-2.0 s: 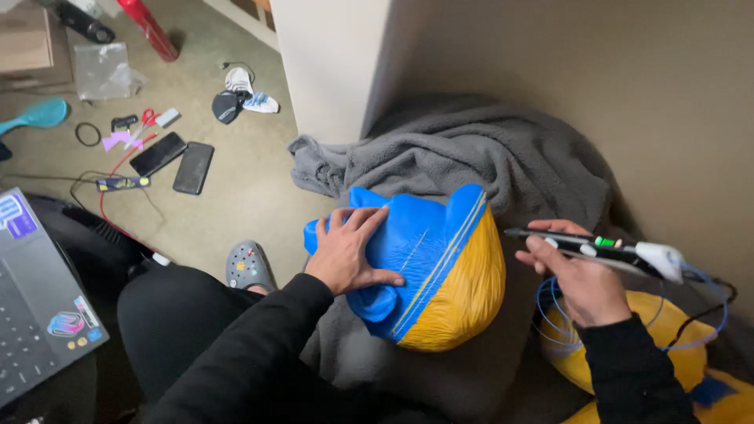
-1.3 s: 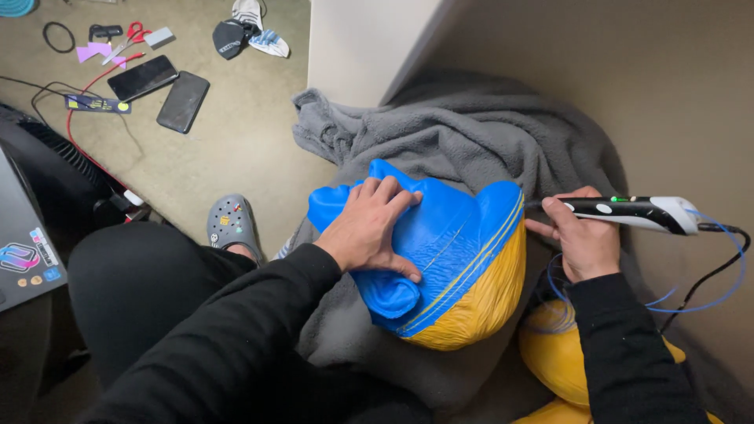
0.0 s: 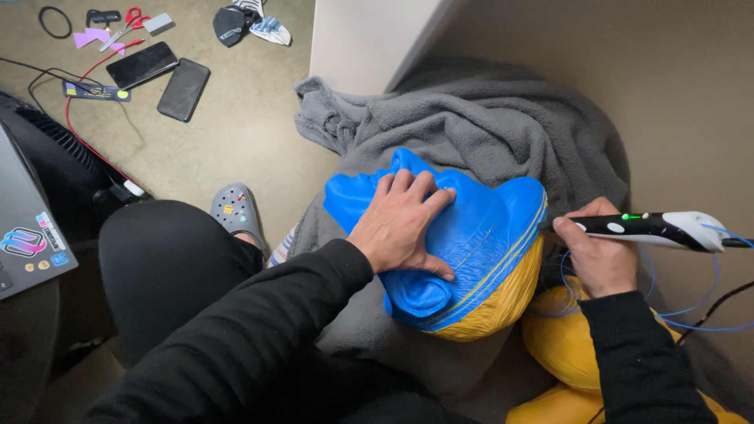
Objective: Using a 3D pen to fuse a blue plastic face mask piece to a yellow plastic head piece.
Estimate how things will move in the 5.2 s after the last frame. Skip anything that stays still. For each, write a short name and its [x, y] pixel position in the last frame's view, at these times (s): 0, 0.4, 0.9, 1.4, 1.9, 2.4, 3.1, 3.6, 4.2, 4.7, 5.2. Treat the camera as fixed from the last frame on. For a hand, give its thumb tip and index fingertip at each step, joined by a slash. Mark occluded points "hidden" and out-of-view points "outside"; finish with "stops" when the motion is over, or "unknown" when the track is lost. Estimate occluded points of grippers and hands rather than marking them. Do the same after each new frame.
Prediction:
black and white 3D pen: [634, 228] [632, 216] [628, 241] [611, 263] [627, 250] [614, 265] [589, 284] [601, 275] [585, 292] [570, 309] [597, 284]
right hand: [559, 222]/[572, 224] [565, 205]/[577, 208] [558, 228]/[568, 229] [537, 249]/[551, 254] [555, 236]/[565, 237] [541, 249]/[554, 254] [519, 272]/[536, 274] [530, 260]/[548, 266] [516, 277]/[530, 279] [502, 292]/[516, 286] [528, 262]/[543, 265]

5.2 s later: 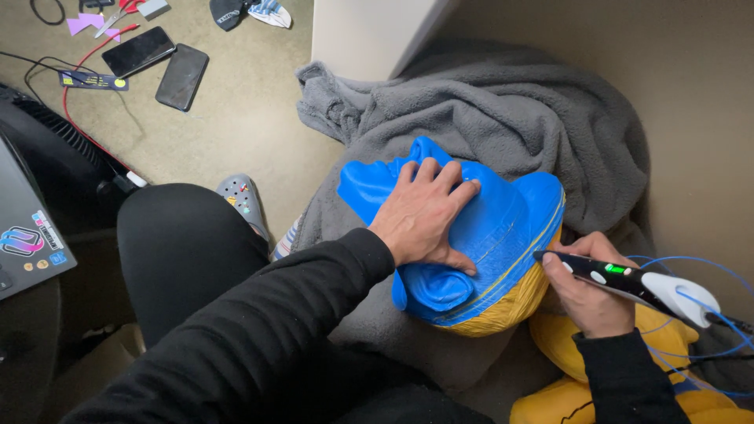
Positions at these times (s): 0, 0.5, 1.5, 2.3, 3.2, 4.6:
black and white 3D pen: [620, 279] [615, 273] [617, 273] [602, 297] [604, 294] [563, 324]
right hand: [545, 255]/[561, 258] [543, 249]/[561, 252] [542, 253]/[559, 255] [527, 275]/[546, 279] [532, 269]/[546, 270] [504, 293]/[522, 292]

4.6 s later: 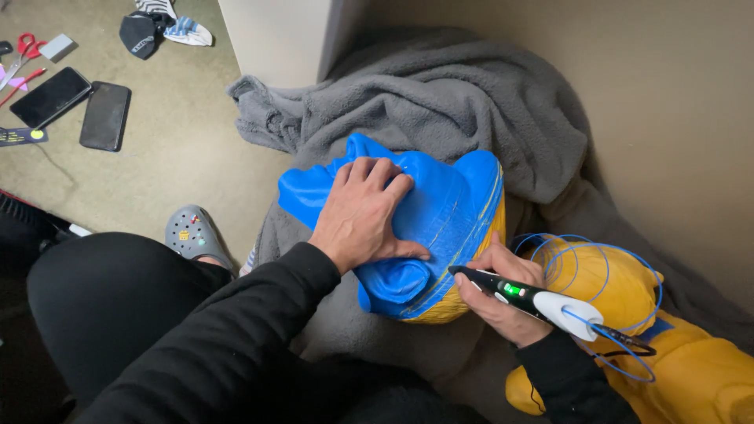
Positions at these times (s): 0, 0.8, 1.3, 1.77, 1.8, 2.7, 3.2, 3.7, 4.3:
black and white 3D pen: [518, 297] [517, 298] [518, 295] [519, 297] [516, 300] [490, 332] [516, 307] [485, 342] [515, 316]
left hand: [424, 259]/[408, 184] [426, 260]/[407, 183] [425, 258]/[408, 183] [426, 257]/[410, 181] [426, 257]/[410, 181] [432, 252]/[412, 179] stops
right hand: [459, 278]/[476, 273] [459, 276]/[474, 270] [460, 274]/[474, 269] [462, 271]/[480, 267] [460, 274]/[478, 269] [441, 301]/[459, 294] [462, 273]/[485, 264] [442, 303]/[454, 299] [459, 282]/[479, 274]

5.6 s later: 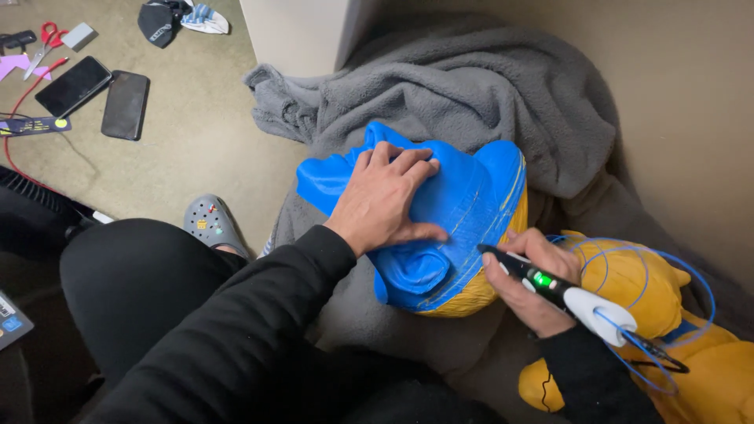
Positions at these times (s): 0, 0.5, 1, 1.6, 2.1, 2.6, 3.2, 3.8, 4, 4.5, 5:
black and white 3D pen: [550, 287] [539, 268] [522, 279] [523, 274] [538, 263] [541, 264] [557, 244] [573, 231] [575, 226] [578, 210] [579, 188]
left hand: [440, 240]/[432, 165] [434, 232]/[434, 163] [433, 232]/[433, 164] [433, 233]/[434, 163] [434, 235]/[434, 161] [434, 237]/[435, 163] [435, 248]/[436, 164] [434, 254]/[437, 171] stops
right hand: [485, 257]/[510, 254] [468, 244]/[489, 237] [455, 260]/[473, 249] [457, 260]/[474, 250] [467, 240]/[487, 233] [472, 241]/[490, 233] [484, 217]/[506, 219] [498, 211]/[512, 212] [501, 207]/[514, 209] [507, 191]/[523, 193] [510, 177]/[524, 178]

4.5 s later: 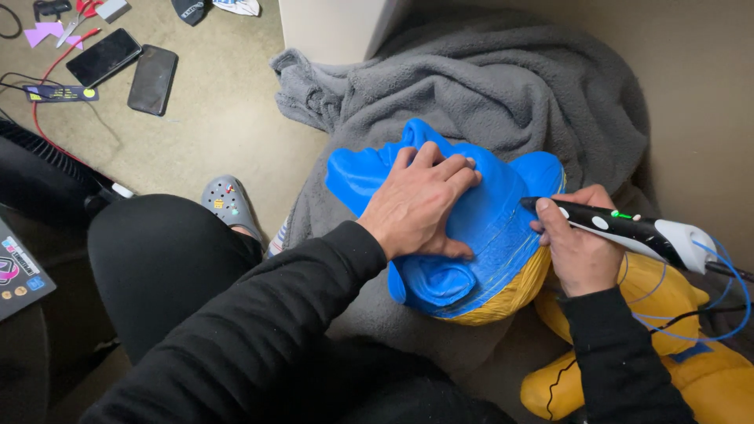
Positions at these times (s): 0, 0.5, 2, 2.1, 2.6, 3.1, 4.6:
blue and yellow plastic head: [452, 221] [453, 221] [456, 219] [455, 219] [454, 218] [445, 235] [438, 275]
black and white 3D pen: [617, 228] [621, 205] [609, 253] [604, 256] [589, 270] [695, 266] [677, 230]
left hand: [463, 261]/[477, 178] [463, 262]/[479, 181] [468, 259]/[479, 176] [467, 259]/[479, 176] [481, 246]/[474, 171] [466, 263]/[470, 167] [443, 321]/[453, 238]
right hand: [543, 202]/[559, 204] [546, 187]/[562, 189] [530, 232]/[544, 232] [524, 236]/[539, 237] [510, 250]/[523, 247] [608, 232]/[621, 235] [587, 218]/[598, 227]

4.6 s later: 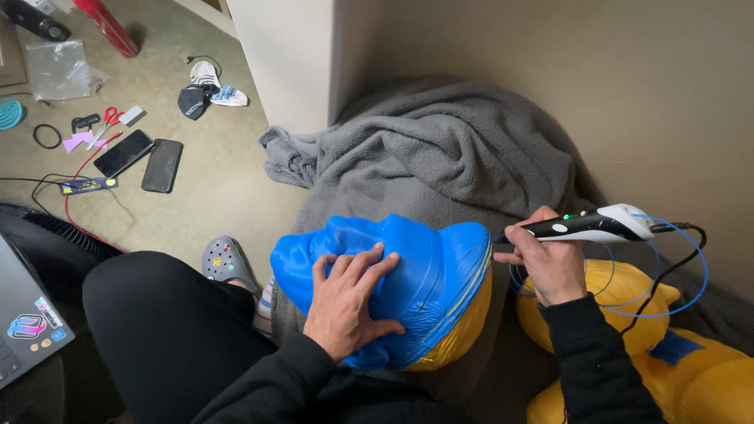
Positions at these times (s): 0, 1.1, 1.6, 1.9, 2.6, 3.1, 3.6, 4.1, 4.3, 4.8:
black and white 3D pen: [577, 228] [575, 247] [574, 257] [572, 266] [577, 264] [579, 254] [580, 275] [569, 291] [565, 301] [538, 329]
left hand: [400, 332]/[395, 257] [404, 332]/[399, 257] [405, 331]/[399, 255] [406, 332]/[400, 253] [406, 333]/[402, 252] [408, 333]/[404, 252] [410, 331]/[406, 250] stops
right hand: [510, 229]/[520, 235] [513, 237]/[520, 240] [509, 249]/[518, 252] [504, 257]/[519, 259] [510, 251]/[525, 251] [516, 238]/[527, 239] [513, 260]/[528, 260] [503, 274]/[518, 275] [498, 281]/[514, 283] [482, 307]/[497, 300]

